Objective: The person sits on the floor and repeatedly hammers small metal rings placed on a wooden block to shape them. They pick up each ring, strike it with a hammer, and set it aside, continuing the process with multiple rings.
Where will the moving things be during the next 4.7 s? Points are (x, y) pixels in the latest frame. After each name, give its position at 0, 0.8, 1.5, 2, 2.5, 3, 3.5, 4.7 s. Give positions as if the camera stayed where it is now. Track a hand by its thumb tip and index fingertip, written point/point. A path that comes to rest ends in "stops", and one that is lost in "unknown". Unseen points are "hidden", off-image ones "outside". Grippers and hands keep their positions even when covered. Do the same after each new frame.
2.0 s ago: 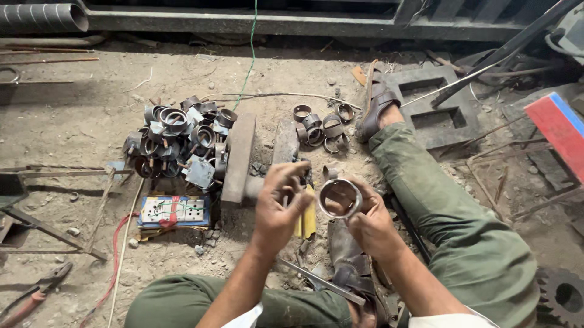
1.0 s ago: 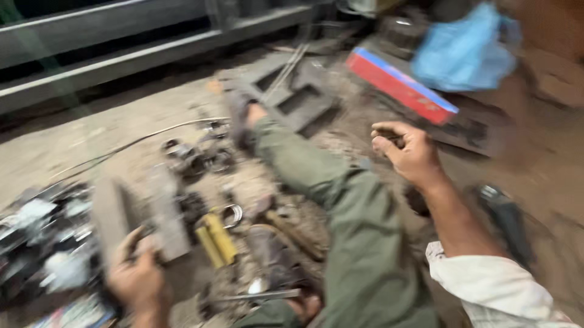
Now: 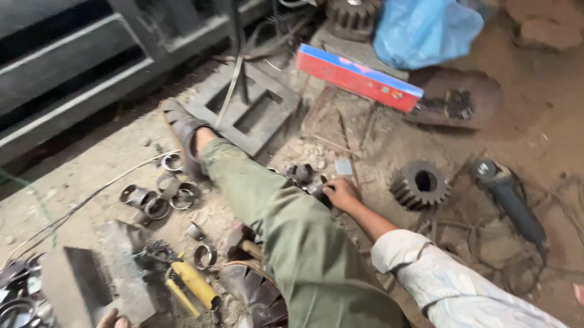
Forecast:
short steel ring: (322, 189) outside outside outside outside (107, 318) (103, 321) (92, 323)
wooden-handled lump hammer: (246, 245) (246, 245) hidden hidden (237, 264) (247, 252) (157, 285) (217, 266)
left hand: (131, 312)/(122, 305) outside outside outside outside outside/(88, 324) outside/(84, 324) outside/(68, 324)
right hand: (323, 189)/(325, 185) outside outside outside/(99, 326) (237, 264)/(242, 245) (253, 255)/(262, 241) (180, 285)/(194, 288) (223, 274)/(238, 268)

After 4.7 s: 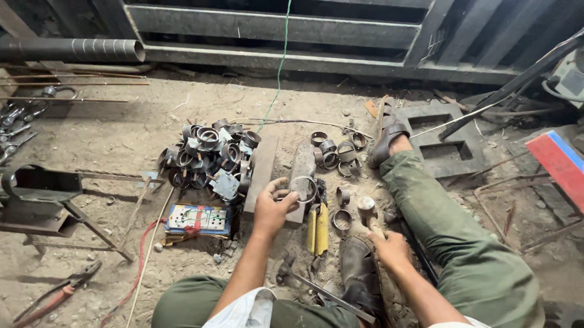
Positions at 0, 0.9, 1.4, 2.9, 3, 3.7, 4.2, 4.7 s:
short steel ring: (303, 190) (298, 196) (293, 187) (297, 198) (296, 200) (301, 178) (298, 190) (294, 198)
wooden-handled lump hammer: (373, 224) (367, 230) (372, 218) (322, 200) (318, 204) (370, 209) (347, 185) (332, 181)
left hand: (296, 193)/(289, 179) (298, 189)/(299, 191) (294, 188)/(291, 181) (283, 200)/(288, 189) (285, 200)/(289, 190) (288, 184)/(292, 177) (284, 196)/(286, 183) (278, 205)/(280, 187)
right hand: (368, 233)/(374, 240) (365, 240)/(379, 240) (367, 227)/(372, 236) (322, 212)/(326, 201) (322, 213)/(325, 202) (370, 221)/(371, 222) (349, 203)/(346, 197) (332, 198)/(333, 187)

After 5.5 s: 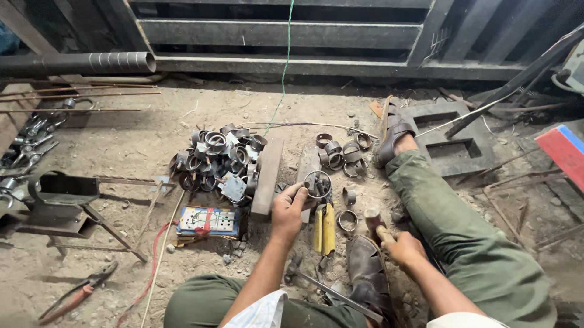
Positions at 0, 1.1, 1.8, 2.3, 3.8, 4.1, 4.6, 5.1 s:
short steel ring: (317, 184) (343, 175) stops
short steel ring: hidden hidden (458, 236) (465, 238) (319, 195) (308, 186) (303, 193) (300, 195)
wooden-handled lump hammer: (382, 233) (384, 241) (384, 241) (384, 241) (384, 241) (374, 235) (365, 213) (317, 181)
left hand: (305, 189)/(309, 183) (322, 208)/(320, 199) (313, 208)/(309, 191) (320, 213)/(317, 198) (310, 203)/(309, 188) (301, 190)/(302, 184) (295, 202)/(292, 188) (289, 203)/(288, 189)
right hand: (383, 245)/(393, 244) (383, 193)/(384, 177) (474, 264)/(482, 257) (464, 261)/(467, 245) (343, 254)/(348, 237) (375, 233)/(389, 236) (369, 221)/(376, 236) (318, 189)/(319, 195)

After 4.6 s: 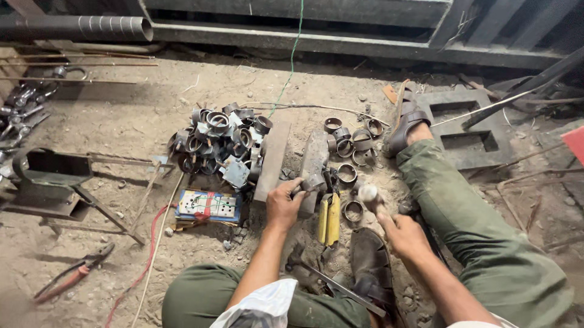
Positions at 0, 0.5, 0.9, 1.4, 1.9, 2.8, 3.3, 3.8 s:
short steel ring: (313, 183) (310, 185) (309, 182) (312, 185) (313, 186) (314, 169) (313, 177) (309, 187)
wooden-handled lump hammer: (378, 209) (333, 176) (347, 172) (349, 178) (337, 182) (380, 224) (377, 218) (328, 189)
left hand: (304, 192)/(301, 178) (298, 192)/(298, 178) (299, 192)/(298, 179) (301, 193)/(299, 180) (302, 192)/(300, 179) (305, 178)/(307, 170) (308, 185)/(304, 171) (296, 191)/(298, 177)
right hand: (380, 216)/(385, 231) (332, 182)/(332, 188) (347, 183)/(348, 200) (342, 186)/(346, 191) (333, 189)/(342, 197) (382, 226)/(393, 240) (378, 223)/(386, 238) (334, 193)/(331, 198)

